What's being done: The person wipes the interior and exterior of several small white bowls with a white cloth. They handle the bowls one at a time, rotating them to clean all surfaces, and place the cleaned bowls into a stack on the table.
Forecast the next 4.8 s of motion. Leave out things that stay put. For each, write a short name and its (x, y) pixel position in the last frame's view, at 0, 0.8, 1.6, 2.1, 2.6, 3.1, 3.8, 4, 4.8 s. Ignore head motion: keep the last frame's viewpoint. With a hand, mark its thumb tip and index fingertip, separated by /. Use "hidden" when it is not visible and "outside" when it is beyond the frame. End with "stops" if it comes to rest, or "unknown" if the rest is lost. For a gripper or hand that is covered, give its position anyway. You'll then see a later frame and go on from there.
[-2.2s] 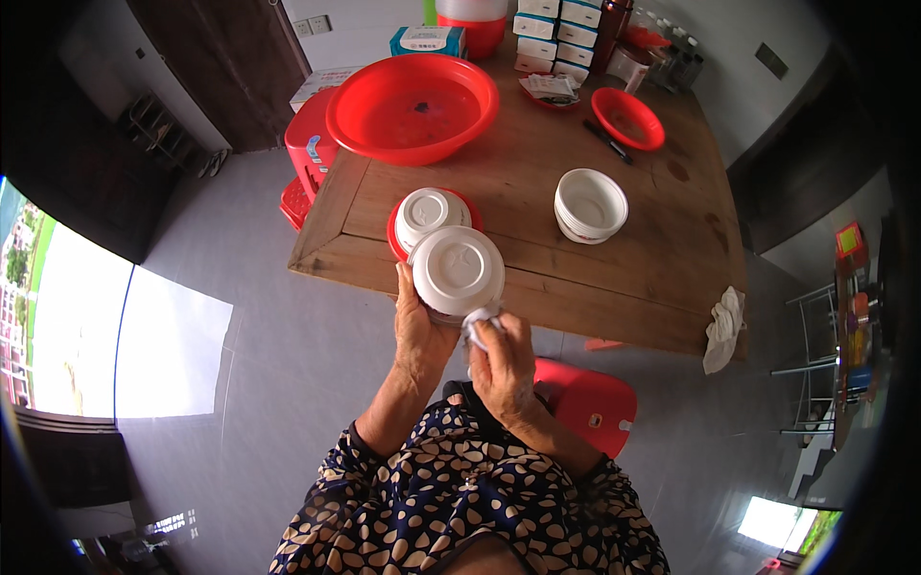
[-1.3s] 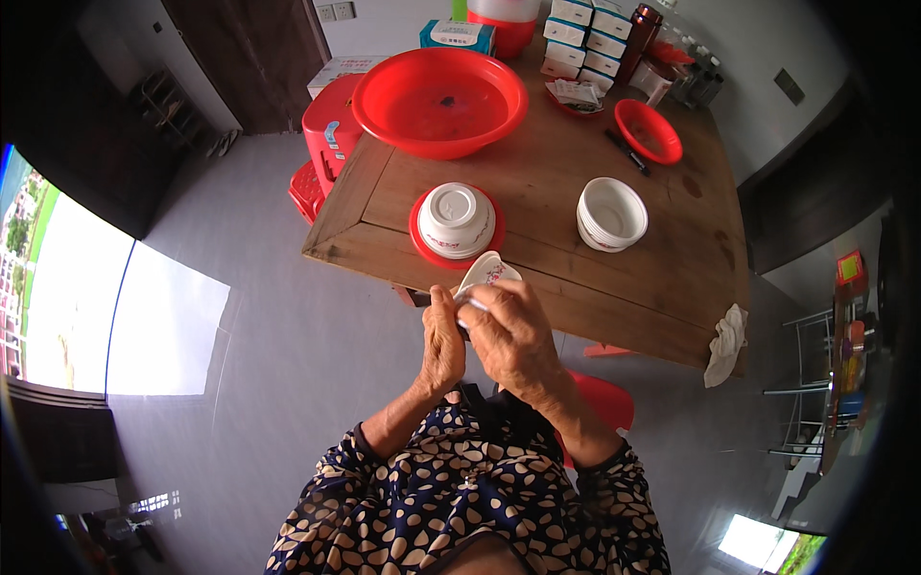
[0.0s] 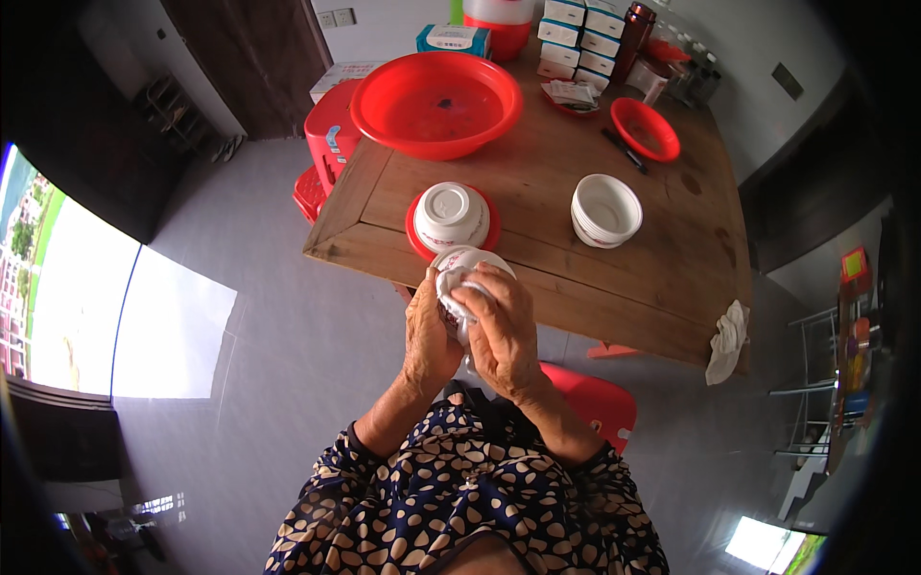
small white bowl with red pattern: (475, 276) (468, 273) (473, 294) (466, 221) (454, 211) stops
small white bowl with red pattern: (607, 207) (607, 207) (607, 207) (607, 207) (607, 207) (607, 207) (599, 215) (599, 215) (589, 249)
white cloth: (455, 295) (474, 342) (576, 278) stops
left hand: (426, 270)/(460, 262) (410, 257)/(446, 244) (421, 276)/(460, 264) (432, 248)/(410, 221) (441, 246)/(415, 217) (416, 251)/(397, 228) (571, 217)/(557, 230) (572, 219)/(559, 230) (545, 258)/(542, 240)
right hand: (474, 313)/(462, 288) (502, 351)/(491, 323) (480, 348)/(504, 257) (479, 264)/(501, 188) (469, 248)/(481, 182) (494, 254)/(501, 216) (628, 212)/(632, 224) (625, 215)/(631, 225) (626, 251)/(629, 263)

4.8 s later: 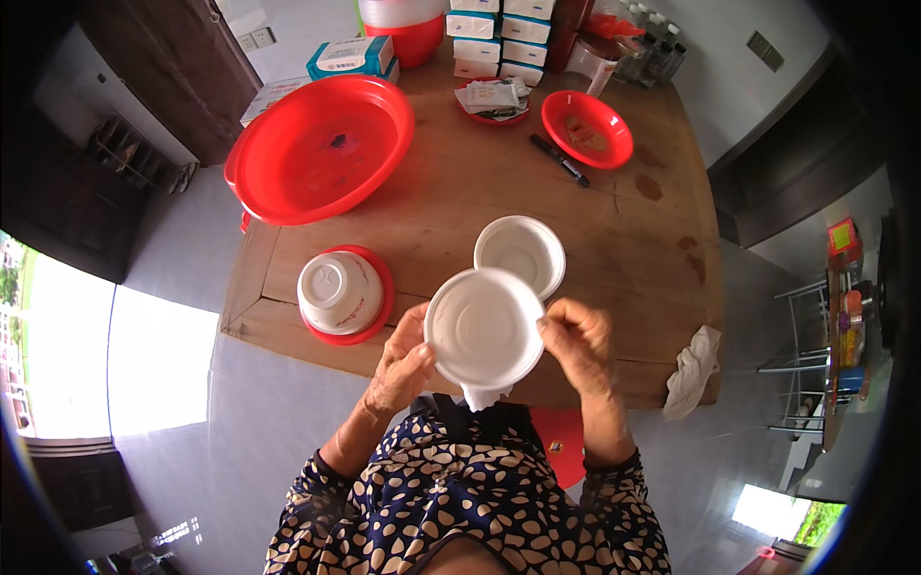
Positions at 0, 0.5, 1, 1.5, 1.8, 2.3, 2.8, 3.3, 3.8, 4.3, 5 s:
small white bowl with red pattern: (485, 328) (398, 380) (386, 393) (386, 405) (381, 400) (383, 398) (377, 406) (346, 416) (300, 448) (280, 486) (268, 490)
white cloth: (485, 394) (473, 334) (398, 370) (385, 399) (378, 388) (352, 421) (336, 430) (320, 435) (254, 465) (250, 492) (243, 492)
left hand: (428, 347)/(441, 307) (343, 390)/(396, 350) (351, 414)/(377, 343) (357, 419)/(382, 354) (345, 412)/(376, 351) (324, 387)/(385, 363) (314, 393)/(371, 373) (298, 404)/(329, 386) (267, 456)/(276, 430) (263, 509)/(262, 470) (248, 511)/(251, 468)
right hand: (538, 321)/(542, 335) (489, 348)/(496, 321) (431, 380)/(415, 369) (421, 420)/(405, 413) (406, 406)/(403, 392) (378, 460)/(363, 440) (350, 461)/(344, 445) (317, 422)/(307, 409) (290, 481)/(271, 478) (279, 495)/(268, 493) (273, 491)/(269, 484)

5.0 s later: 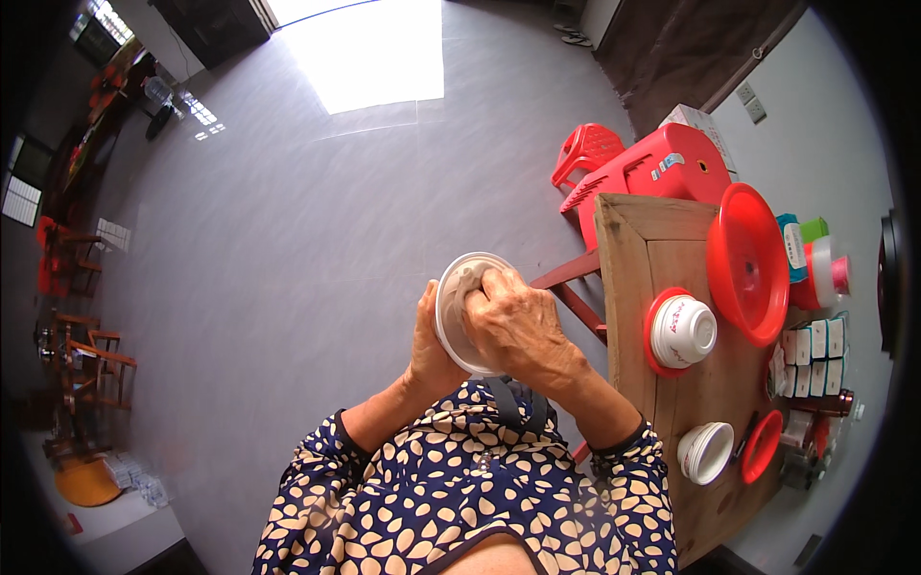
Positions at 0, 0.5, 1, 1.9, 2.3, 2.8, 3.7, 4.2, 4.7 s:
small white bowl with red pattern: (481, 312) (494, 306) (500, 313) (510, 312) (509, 307) (518, 287) (539, 266) (537, 277) (534, 291)
white cloth: (472, 282) (508, 253) (509, 279) (510, 289) (517, 279) (534, 255) (517, 285) (536, 316) (648, 268)
left hand: (425, 282)/(486, 274) (443, 266)/(501, 262) (453, 270)/(514, 272) (492, 266)/(530, 273) (493, 262)/(520, 265) (497, 254)/(523, 245) (498, 236)/(530, 231) (496, 250)/(520, 242) (529, 321)/(533, 303)
right hand: (479, 317)/(484, 308) (513, 284)/(504, 269) (513, 314)/(506, 301) (520, 317)/(516, 300) (510, 332)/(501, 304) (513, 309)/(506, 263) (501, 321)/(521, 286) (537, 334)/(536, 321) (650, 262)/(643, 256)

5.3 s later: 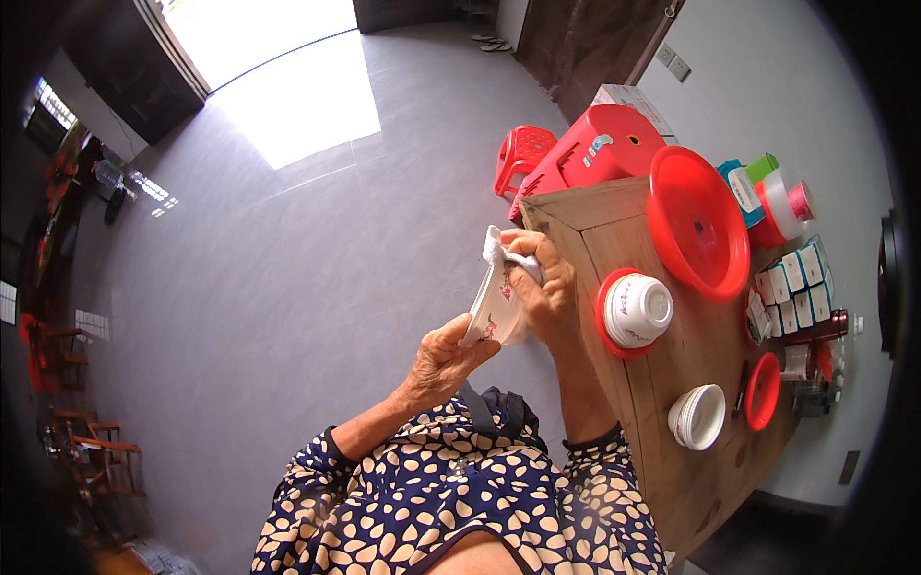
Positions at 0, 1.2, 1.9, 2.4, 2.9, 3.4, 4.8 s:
small white bowl with red pattern: (495, 302) (486, 320) (456, 290) (474, 287) (483, 296) (487, 304) (466, 310)
white cloth: (511, 257) (509, 287) (516, 270) (494, 298) (513, 268) (516, 273) (470, 304)
left hand: (494, 346)/(500, 331) (484, 346)/(491, 339) (463, 318)/(462, 294) (477, 318)/(482, 291) (482, 331)/(489, 307) (486, 342)/(493, 319) (475, 350)/(482, 325)
right hand: (513, 269)/(509, 250) (491, 283)/(496, 287) (532, 279)/(536, 246) (481, 309)/(496, 289) (507, 269)/(510, 253) (506, 277)/(506, 259) (463, 329)/(466, 291)

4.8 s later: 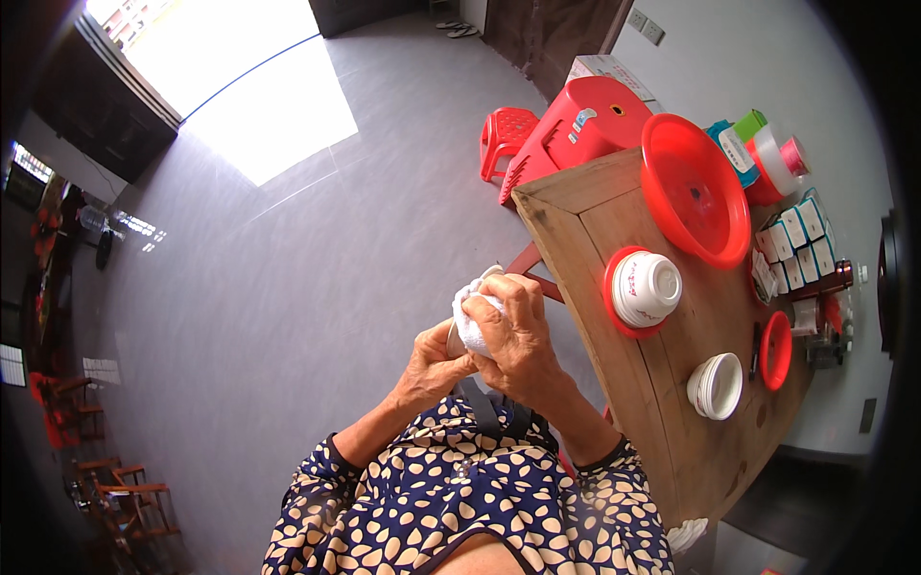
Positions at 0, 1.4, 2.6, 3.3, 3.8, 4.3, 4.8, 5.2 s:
small white bowl with red pattern: (472, 316) (472, 315) (481, 298) (491, 304) (493, 298) (490, 309) (491, 293) (482, 304)
white cloth: (476, 312) (532, 303) (528, 276) (520, 294) (490, 339) (525, 283) (488, 330) (475, 321)
left hand: (488, 356)/(491, 328) (437, 309)/(467, 284) (430, 272)/(470, 263) (444, 271)/(487, 268) (446, 268)/(486, 269) (461, 278)/(488, 280) (457, 278)/(483, 277) (447, 288)/(482, 321)
right hand: (472, 337)/(471, 300) (524, 300)/(521, 285) (525, 282)/(524, 254) (518, 299)/(507, 272) (493, 356)/(474, 330) (516, 282)/(515, 272) (478, 344)/(478, 318) (473, 326)/(470, 301)

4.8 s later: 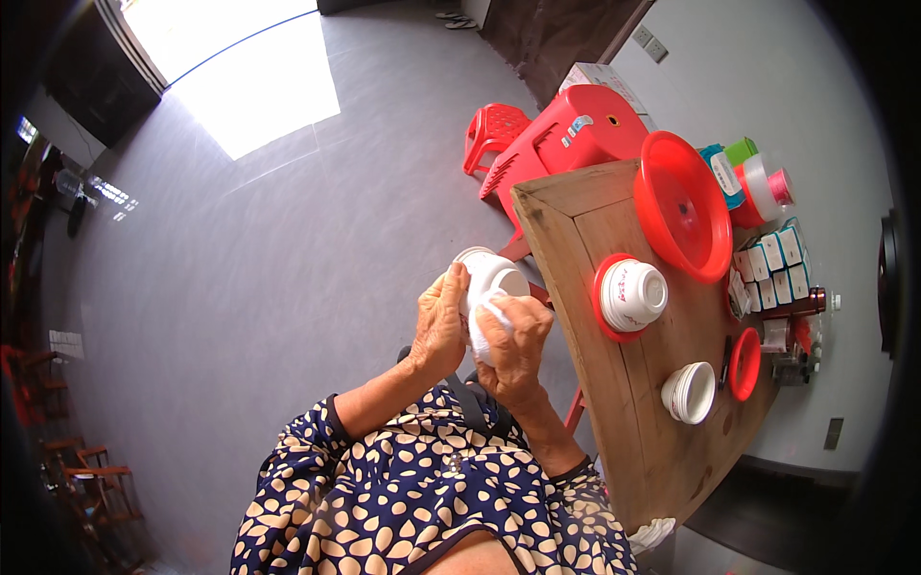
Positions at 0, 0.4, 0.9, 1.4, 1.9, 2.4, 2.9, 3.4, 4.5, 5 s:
small white bowl with red pattern: (489, 287) (481, 298) (495, 327) (495, 315) (484, 300) (490, 316) (475, 313) (488, 319) (465, 279) (467, 288)
white cloth: (488, 325) (478, 315) (530, 300) (532, 289) (475, 322) (530, 280) (477, 313) (531, 287) (510, 317) (513, 278)
left hand: (458, 269)/(481, 270) (449, 279)/(478, 315) (500, 335)/(505, 325) (509, 354)/(510, 315) (496, 350)/(495, 320) (500, 367)/(499, 336) (498, 357)/(496, 325) (500, 364)/(495, 320) (454, 279)/(461, 250) (448, 269)/(469, 257)
right hand: (475, 338)/(480, 312) (475, 319)/(475, 294) (513, 307)/(514, 290) (518, 289)/(515, 276) (473, 332)/(470, 305) (524, 277)/(511, 268) (470, 329)/(469, 308) (519, 287)/(516, 274) (488, 328)/(522, 288) (499, 294)/(508, 257)

